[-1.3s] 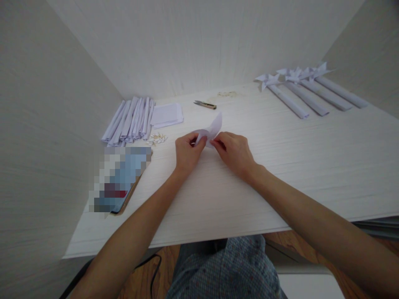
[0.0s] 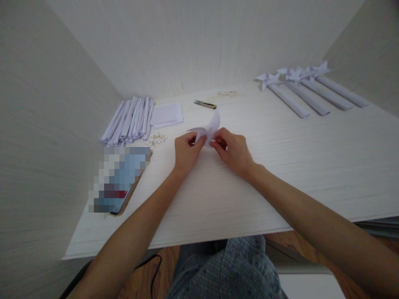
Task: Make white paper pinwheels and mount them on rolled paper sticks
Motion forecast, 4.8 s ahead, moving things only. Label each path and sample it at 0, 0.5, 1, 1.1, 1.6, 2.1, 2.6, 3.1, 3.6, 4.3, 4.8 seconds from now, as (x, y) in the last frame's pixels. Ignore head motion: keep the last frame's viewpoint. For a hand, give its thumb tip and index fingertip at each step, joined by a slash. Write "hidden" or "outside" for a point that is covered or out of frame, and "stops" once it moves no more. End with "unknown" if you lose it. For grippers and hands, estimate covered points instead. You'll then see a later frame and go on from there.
right hand: (212, 143)/(210, 141) (214, 139)/(211, 143) (211, 138)/(217, 147) (211, 138)/(217, 147) (213, 141)/(214, 146) (215, 139)/(217, 145) stops

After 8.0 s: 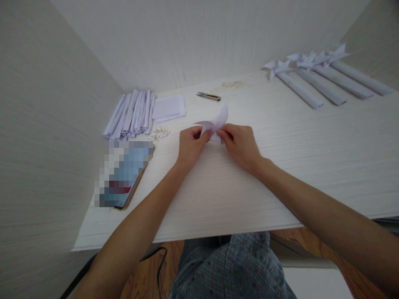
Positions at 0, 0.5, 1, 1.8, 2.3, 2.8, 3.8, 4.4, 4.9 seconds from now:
left hand: (211, 130)/(210, 138) (212, 131)/(212, 138) (211, 131)/(211, 139) (209, 130)/(211, 139) (210, 131)/(209, 142) (210, 131)/(213, 137) (214, 132)/(219, 133) stops

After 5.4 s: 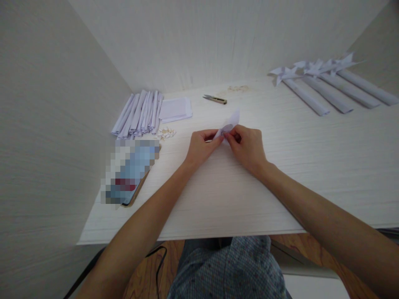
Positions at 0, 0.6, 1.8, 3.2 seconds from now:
white paper pinwheel head: (228, 127) (227, 126) (235, 124) (233, 125)
left hand: (224, 136)/(228, 135) (225, 137)/(227, 132) (223, 138)/(229, 124) (222, 138)/(229, 125)
right hand: (226, 133)/(229, 142) (225, 131)/(226, 143) (234, 135)/(232, 140) (236, 135)/(232, 141)

